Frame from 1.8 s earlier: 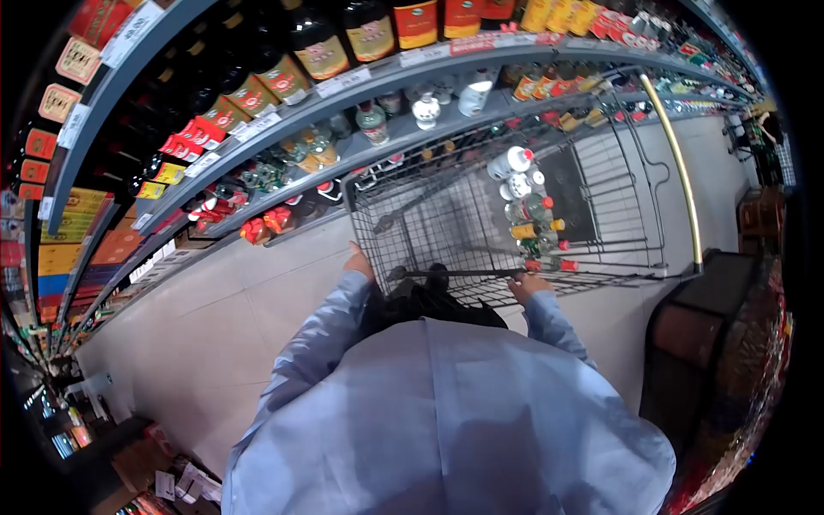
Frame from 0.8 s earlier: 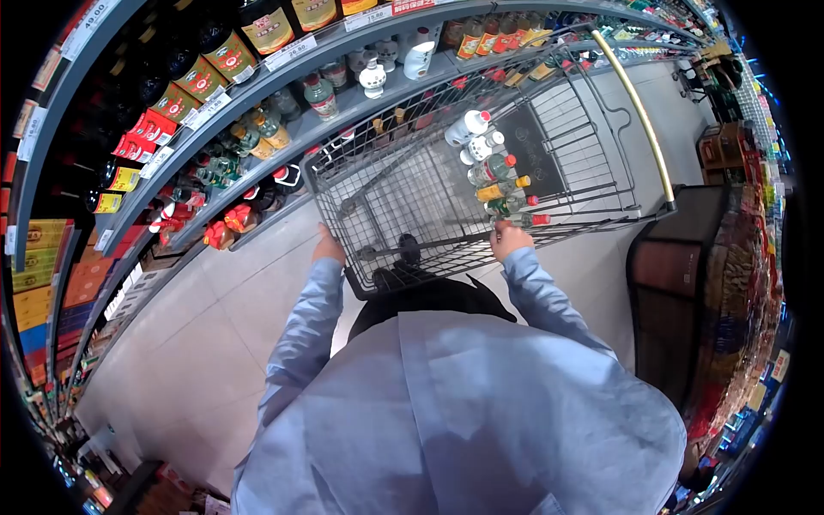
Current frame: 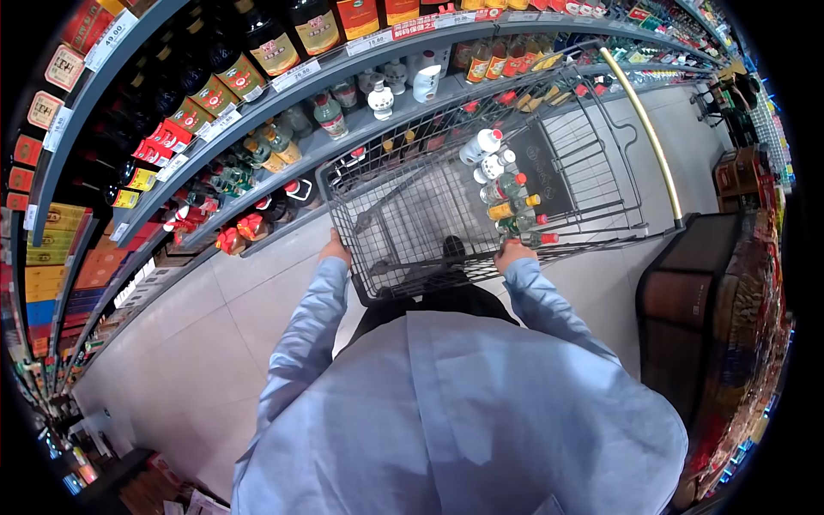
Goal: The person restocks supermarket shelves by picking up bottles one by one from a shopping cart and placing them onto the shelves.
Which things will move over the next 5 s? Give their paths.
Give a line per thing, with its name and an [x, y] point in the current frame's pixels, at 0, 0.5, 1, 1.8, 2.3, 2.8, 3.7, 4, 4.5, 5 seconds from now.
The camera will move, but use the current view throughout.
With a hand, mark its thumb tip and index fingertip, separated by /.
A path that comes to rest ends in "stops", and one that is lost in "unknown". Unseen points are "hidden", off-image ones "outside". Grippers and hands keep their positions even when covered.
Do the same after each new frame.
wire shopping cart with yellow handle: [496, 187] [514, 172] [529, 153] stops
tall white bottle with red-topped cap: [480, 145] [480, 145] [494, 149] [509, 157] [497, 175] [494, 177] [471, 72] [459, 69] [450, 74] [449, 79]
left hand: [348, 248]/[330, 228] [393, 217]/[374, 189] [489, 154]/[485, 137] [501, 159]/[492, 120] [503, 149]/[506, 151] [509, 160]/[500, 154] [473, 81]/[451, 76] [465, 92]/[451, 83] [449, 91]/[438, 74] [446, 88]/[440, 72]
right hand: [499, 254]/[505, 254] [508, 225]/[508, 219] [506, 132]/[510, 119] [523, 111]/[528, 108] [502, 85]/[506, 96] [500, 97]/[495, 104] [478, 56]/[471, 39] [458, 62]/[457, 52] [448, 61]/[447, 54] [446, 65]/[443, 57]

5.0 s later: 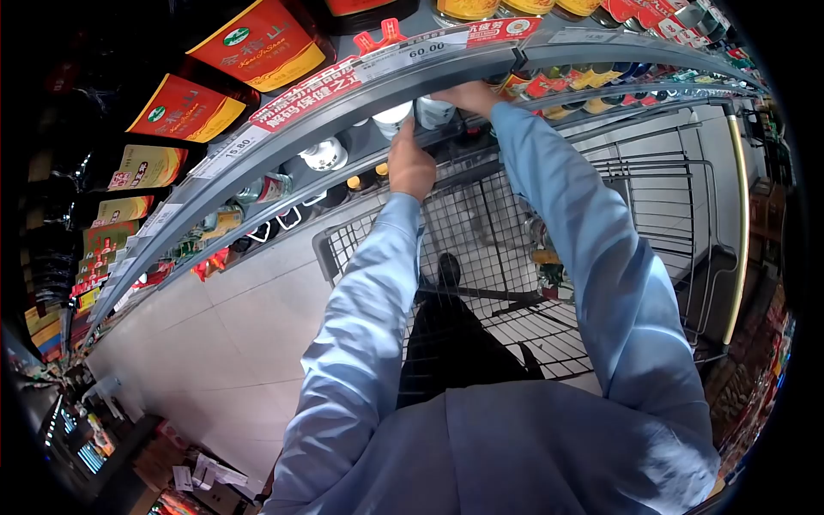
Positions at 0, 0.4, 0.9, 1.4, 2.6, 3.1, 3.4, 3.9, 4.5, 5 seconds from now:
white vase-shaped ceramic bottle: [548, 230] [548, 230] [548, 230] [548, 230] [483, 336] [410, 326] [363, 251] [342, 157] [357, 143] [356, 142]
left hand: [419, 151]/[412, 118] [415, 152]/[414, 126] [440, 161]/[443, 143] [455, 345]/[457, 331] [469, 361]/[481, 320] [412, 367]/[406, 307] [361, 290]/[349, 212] [364, 191]/[352, 167] [354, 210]/[345, 178] [355, 210]/[350, 186]
right hand: [427, 98]/[427, 74] [423, 102]/[431, 82] [496, 218]/[502, 215] [538, 252]/[545, 231] [508, 284]/[508, 280] [421, 274]/[431, 270] [375, 280]/[388, 246] [338, 179]/[337, 162] [343, 141]/[342, 117] [345, 138]/[351, 113]

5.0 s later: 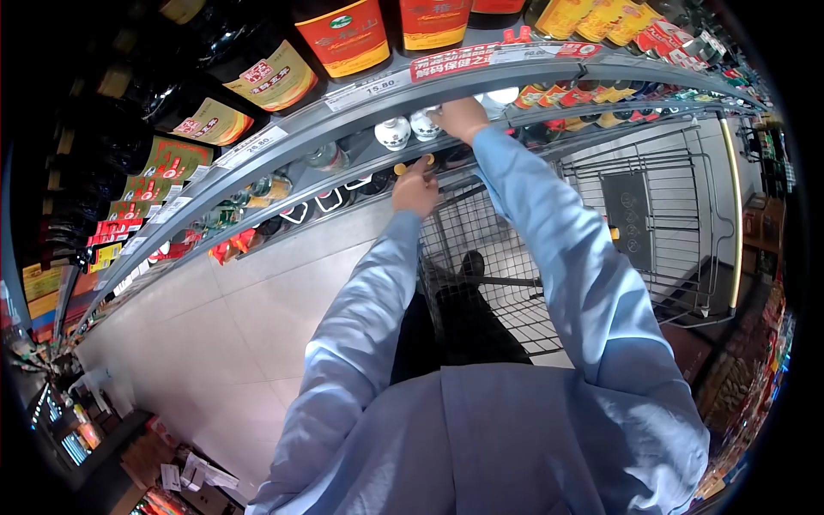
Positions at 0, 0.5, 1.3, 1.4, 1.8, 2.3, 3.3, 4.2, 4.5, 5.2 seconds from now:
wide clear bottle with red-and-white label and red cap: hidden [595, 229] [595, 223] [599, 221] [579, 235] [605, 292] [402, 261] [346, 150] [350, 152] [357, 141]
left hand: [431, 179]/[426, 157] [455, 309]/[460, 297] [542, 275]/[544, 265] [553, 271]/[554, 260] [546, 272]/[541, 241] [579, 321]/[580, 274] [423, 298]/[390, 229] [376, 176]/[354, 158] [376, 180]/[353, 159] [375, 214]/[367, 193]
right hand: [432, 113]/[437, 94] [533, 311]/[534, 301] [594, 222]/[599, 213] [596, 221]/[601, 213] [583, 232]/[587, 224] [631, 265]/[629, 260] [396, 237]/[418, 218] [341, 142]/[344, 130] [348, 137]/[347, 126] [368, 191]/[369, 184]

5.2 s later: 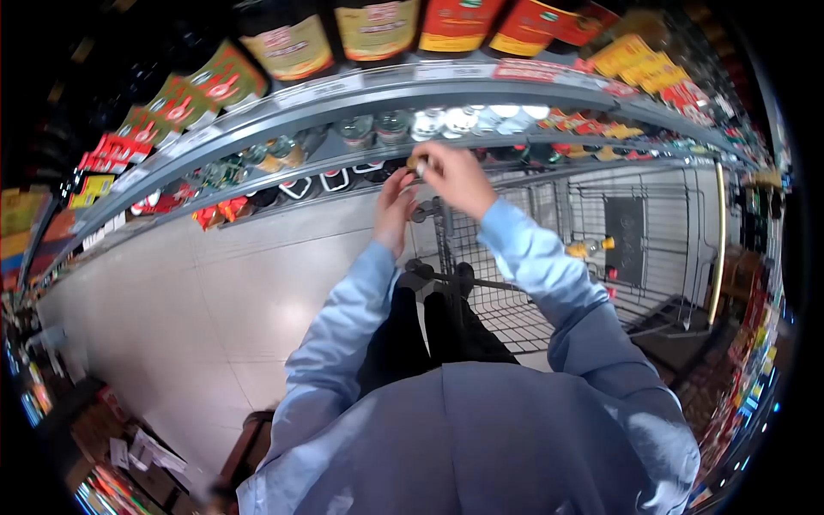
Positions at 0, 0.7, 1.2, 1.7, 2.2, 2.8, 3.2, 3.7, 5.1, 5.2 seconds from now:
clear bottle with yellow label and yellow cap: [587, 248] [577, 251] [570, 249] [564, 276] [534, 308] [375, 267] [323, 166] [313, 143] stops
left hand: [413, 192]/[404, 171] [551, 295]/[553, 285] [558, 284]/[561, 278] [579, 315]/[575, 271] [569, 365]/[559, 329] [370, 323]/[355, 270] [323, 189]/[290, 167] [268, 203]/[252, 184] [264, 199]/[245, 169] [294, 236]/[289, 207]
right hand: [422, 165]/[423, 158] [607, 243]/[611, 237] [585, 250]/[590, 245] [609, 264]/[608, 262] [587, 276]/[588, 273] [361, 269]/[378, 264] [279, 184]/[291, 170] [290, 144]/[307, 124] [316, 149]/[323, 135] [339, 198]/[338, 186]

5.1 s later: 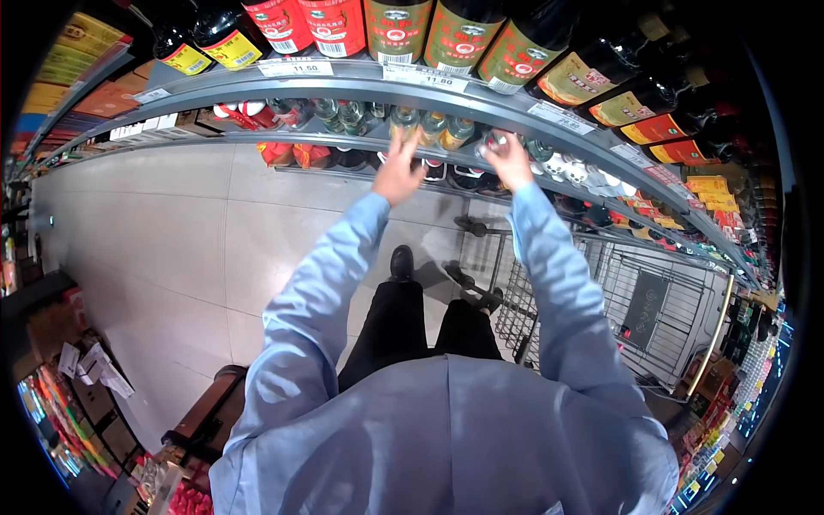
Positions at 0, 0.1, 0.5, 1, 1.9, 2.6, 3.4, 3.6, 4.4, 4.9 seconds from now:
clear bottle with green label: hidden hidden [632, 335] [630, 335] [610, 321] [622, 328] [382, 159] [376, 134] [379, 121] [380, 115]
left hand: [425, 166]/[418, 129] [441, 214]/[443, 185] [525, 314]/[533, 301] [601, 341]/[600, 335] [587, 328]/[589, 321] [607, 347]/[610, 318] [388, 177]/[361, 147] [382, 154]/[363, 134] [367, 168]/[357, 147] [433, 221]/[440, 208]
right hand: [483, 146]/[490, 136] [497, 199]/[497, 188] [552, 292]/[552, 288] [620, 325]/[625, 320] [607, 319]/[607, 315] [648, 280]/[642, 282] [370, 156]/[379, 145] [362, 132]/[370, 123] [371, 116]/[376, 102] [435, 231]/[436, 204]

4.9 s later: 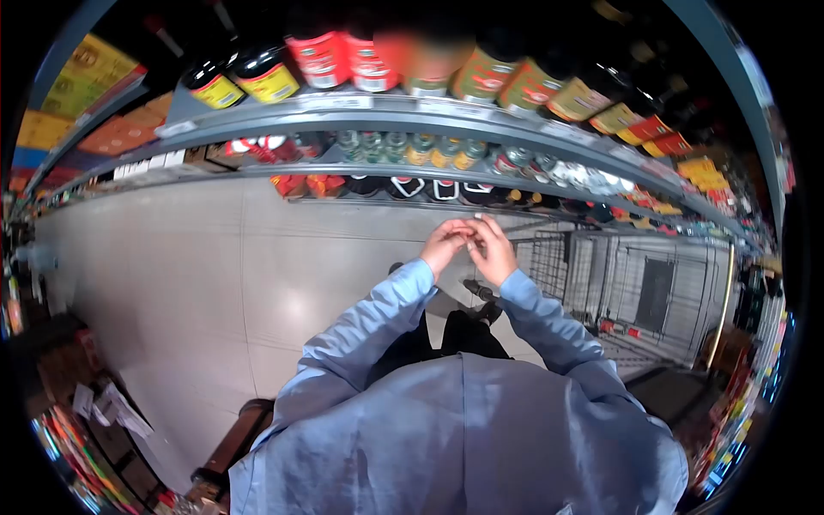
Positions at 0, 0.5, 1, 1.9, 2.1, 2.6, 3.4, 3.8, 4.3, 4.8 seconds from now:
slim clear bottle with red label and red cap: [618, 328] [618, 328] [612, 325] [628, 326] [573, 313] [338, 182] [322, 146] [316, 147] [325, 146] [325, 146]
left hand: [464, 236]/[468, 224] [594, 308]/[595, 308] [613, 321]/[611, 317] [618, 356]/[627, 314] [558, 345]/[562, 302] [340, 201]/[319, 170] [331, 172]/[325, 151] [327, 189]/[322, 171] [345, 277]/[350, 277] [493, 278]/[499, 276]
right hand: [467, 245]/[467, 220] [595, 315]/[598, 302] [627, 325]/[626, 323] [671, 309]/[668, 309] [618, 303]/[622, 296] [326, 193]/[334, 173] [310, 149]/[306, 134] [311, 137]/[314, 124] [402, 242]/[397, 216] [547, 341]/[562, 324]

